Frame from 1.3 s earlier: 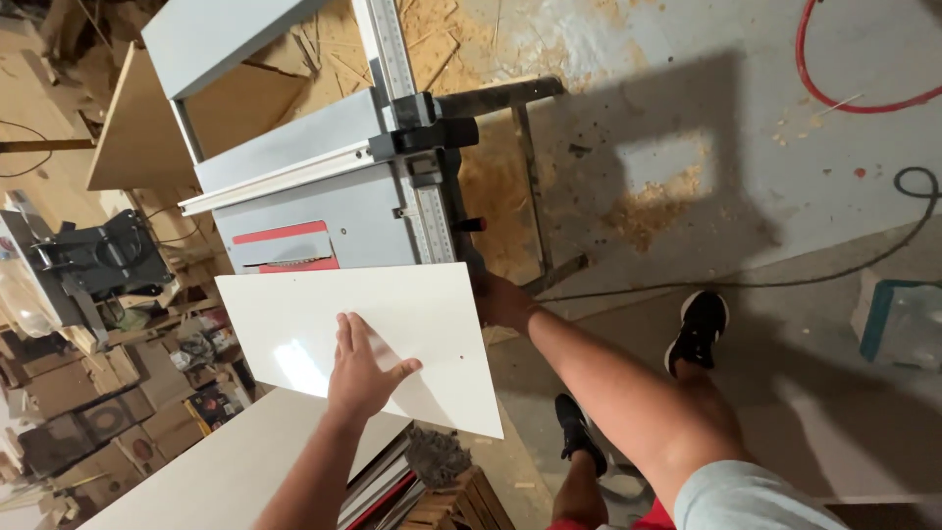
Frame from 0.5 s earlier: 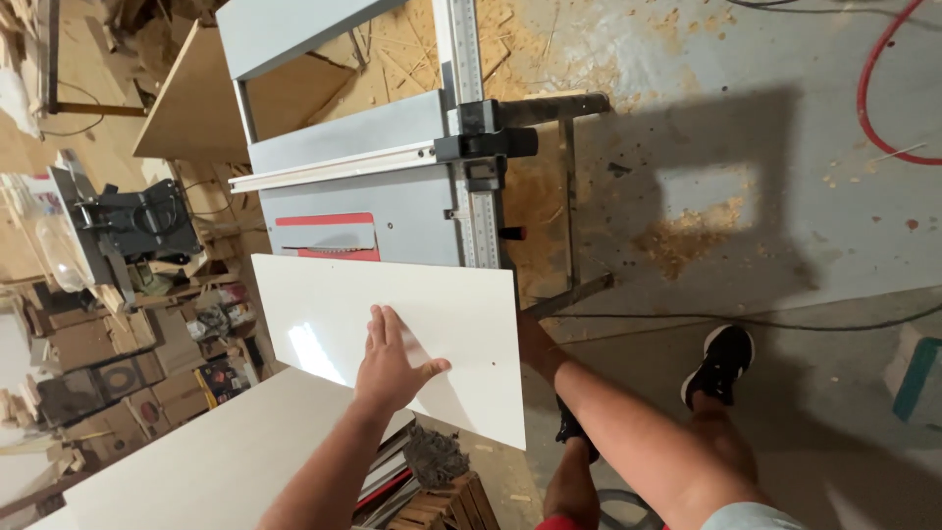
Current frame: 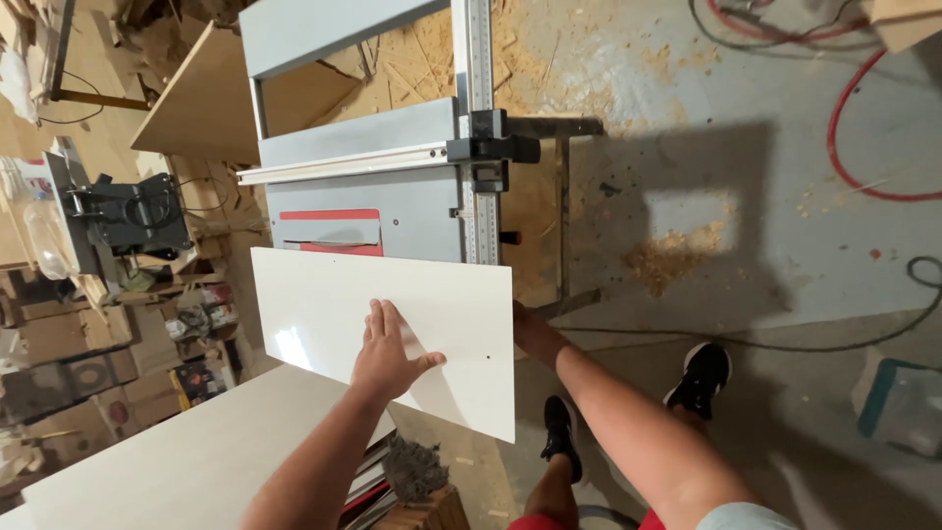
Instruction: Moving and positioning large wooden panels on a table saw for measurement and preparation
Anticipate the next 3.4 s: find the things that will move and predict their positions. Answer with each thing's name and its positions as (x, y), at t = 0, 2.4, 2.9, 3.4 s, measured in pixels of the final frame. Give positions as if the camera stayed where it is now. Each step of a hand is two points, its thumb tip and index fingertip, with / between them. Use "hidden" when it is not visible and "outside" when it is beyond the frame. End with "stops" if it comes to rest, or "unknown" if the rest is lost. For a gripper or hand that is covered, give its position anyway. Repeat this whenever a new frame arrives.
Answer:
large pale wood-grain panel: (199, 456) (199, 456) (212, 485) (213, 476)
left hand: (449, 357)/(384, 305) outside outside outside

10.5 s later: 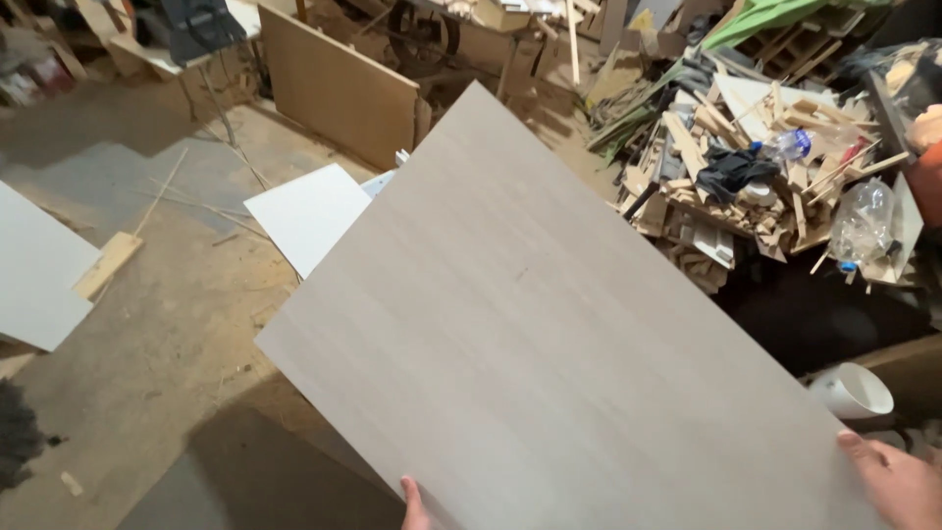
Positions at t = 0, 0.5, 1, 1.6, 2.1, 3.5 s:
large pale wood-grain panel: (589, 405) (595, 407) (604, 478) (604, 507) (583, 513) (593, 497)
right hand: (846, 426)/(851, 448) (824, 413)/(835, 436) (768, 454)/(777, 476) (741, 449)/(752, 485) (718, 451)/(726, 478) (704, 456)/(711, 483)

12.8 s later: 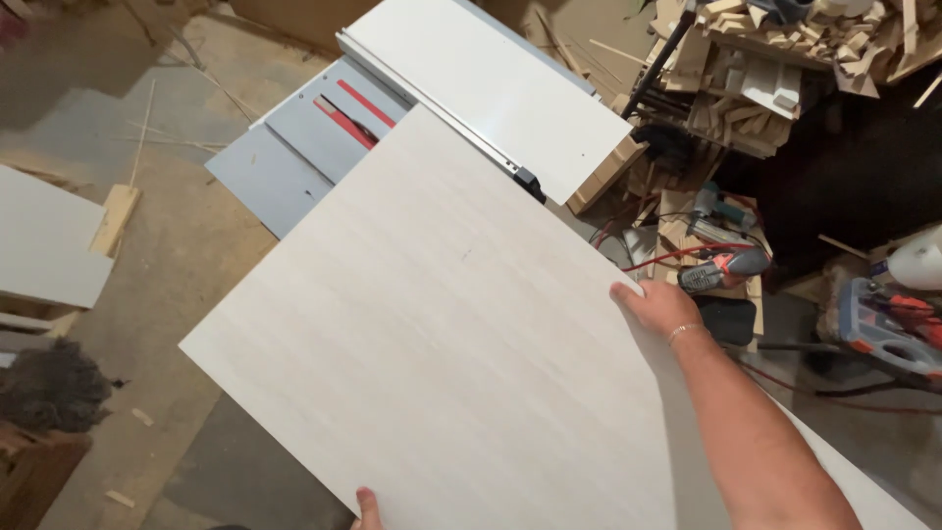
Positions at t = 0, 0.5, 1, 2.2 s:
large pale wood-grain panel: (545, 420) (555, 437) (535, 437) (570, 444)
right hand: (614, 283)/(637, 310) (627, 305)/(663, 328) (617, 309)/(643, 334) (703, 373)/(721, 352)

